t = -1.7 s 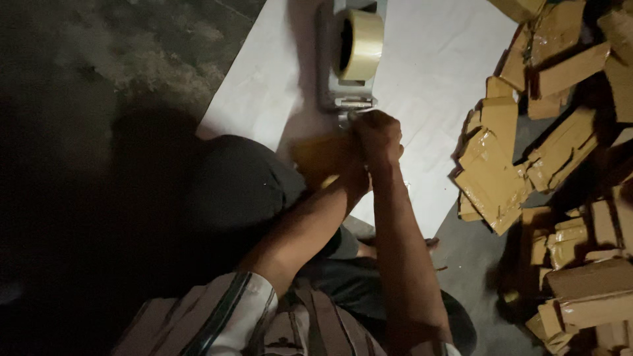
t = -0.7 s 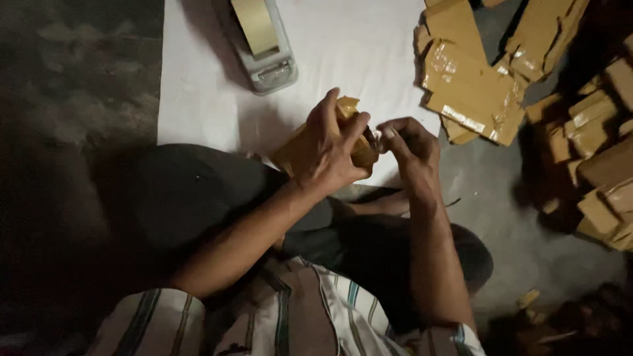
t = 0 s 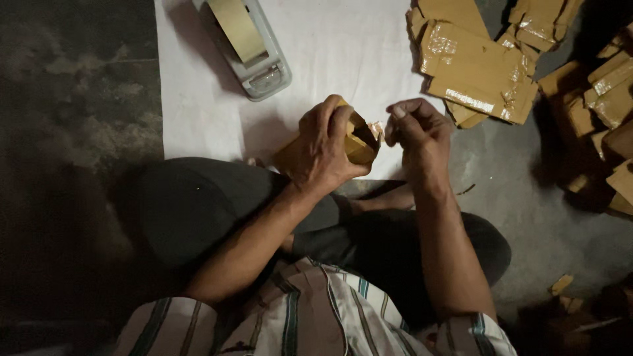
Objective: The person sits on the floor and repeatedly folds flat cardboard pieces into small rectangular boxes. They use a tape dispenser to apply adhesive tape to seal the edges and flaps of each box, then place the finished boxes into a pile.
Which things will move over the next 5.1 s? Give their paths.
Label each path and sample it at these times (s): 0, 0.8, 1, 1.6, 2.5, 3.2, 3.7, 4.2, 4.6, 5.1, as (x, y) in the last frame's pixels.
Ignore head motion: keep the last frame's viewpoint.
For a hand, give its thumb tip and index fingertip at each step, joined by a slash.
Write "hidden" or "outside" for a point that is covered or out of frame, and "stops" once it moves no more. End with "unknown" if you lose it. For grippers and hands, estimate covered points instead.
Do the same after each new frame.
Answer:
small brown cardboard box: (328, 144) (327, 154) (329, 157) (332, 155) (332, 156) (329, 157) (330, 154) (323, 150) (336, 146) (359, 159)
strip of clear tape: (378, 131) (353, 129) (355, 133) (355, 129) (355, 128) (355, 131) (356, 129) (359, 124) (361, 107) (371, 128)
left hand: (364, 166)/(351, 107) (347, 124)/(351, 118) (350, 119)/(349, 121) (355, 120)/(354, 118) (356, 123)/(351, 123) (352, 117)/(350, 121) (357, 130)/(347, 123) (346, 118)/(338, 115) (351, 104)/(343, 105) (370, 121)/(364, 118)
right hand: (391, 114)/(389, 117) (365, 127)/(362, 131) (362, 129)/(362, 131) (365, 123)/(365, 129) (359, 129)/(365, 132) (369, 127)/(367, 129) (366, 128)/(364, 129) (400, 121)/(412, 123) (377, 130)/(377, 125) (380, 130)/(376, 138)

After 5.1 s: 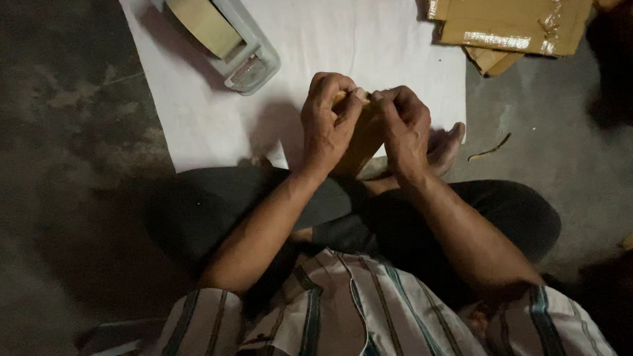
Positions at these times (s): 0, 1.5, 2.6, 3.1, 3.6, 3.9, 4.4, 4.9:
small brown cardboard box: (358, 133) (353, 141) (361, 99) (377, 100) (361, 86) (365, 95) (358, 101) (351, 109)
left hand: (360, 90)/(353, 88) (380, 123)/(378, 88) (299, 65)/(315, 80) (323, 74)/(319, 104) (298, 66)/(304, 80) (323, 79)/(298, 81) (389, 144)/(315, 43) (385, 138)/(331, 58)
right hand: (378, 96)/(377, 105) (392, 93)/(379, 91) (385, 83)/(402, 41) (409, 74)/(425, 39) (389, 69)/(418, 23) (386, 80)/(400, 37) (398, 65)/(367, 65) (363, 96)/(354, 81)

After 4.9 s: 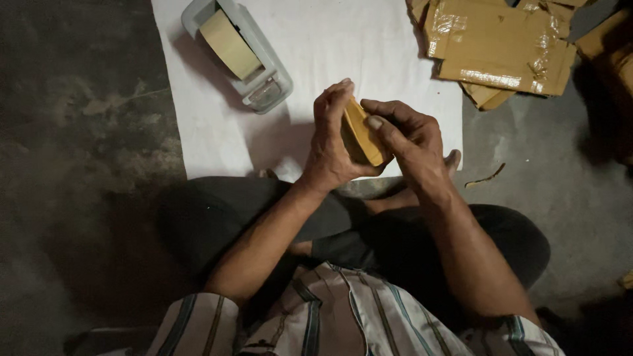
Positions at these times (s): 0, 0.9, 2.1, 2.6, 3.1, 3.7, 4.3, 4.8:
small brown cardboard box: (362, 133) (361, 136) (394, 98) (407, 107) (385, 101) (388, 96) (399, 111) (401, 114)
grey tape dispenser with tape roll: (236, 51) (236, 51) (236, 51) (236, 51) (236, 51) (247, 65) (243, 48) (257, 56)
left hand: (391, 162)/(348, 87) (387, 172)/(360, 103) (401, 145)/(395, 103) (420, 124)/(415, 79) (405, 151)/(396, 104) (415, 154)/(403, 101) (420, 161)/(406, 102) (428, 154)/(410, 90)
right hand: (374, 123)/(366, 109) (384, 103)/(371, 111) (287, 54)/(300, 46) (293, 59)/(305, 60) (264, 48)/(282, 38) (287, 81)/(304, 60) (298, 52)/(305, 39) (307, 71)/(319, 57)

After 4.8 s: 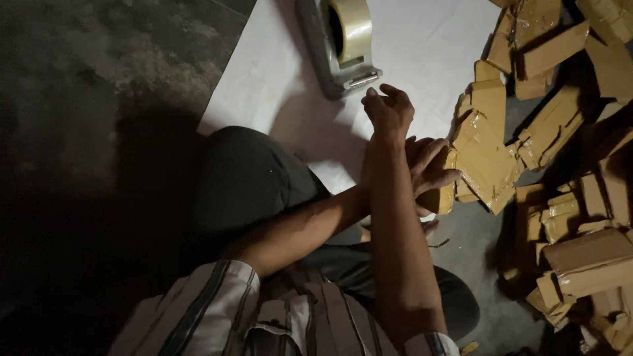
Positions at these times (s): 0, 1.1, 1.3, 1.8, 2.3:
strip of clear tape: (372, 93) (484, 194) (465, 186) (451, 183) (445, 185)
left hand: (436, 222)/(462, 173) (436, 207)/(457, 176) (434, 209)/(456, 175) (432, 210)/(457, 174) (428, 216)/(454, 175)
right hand: (370, 93)/(381, 88) (474, 199)/(490, 184) (461, 191)/(476, 179) (451, 187)/(466, 180) (444, 191)/(472, 183)

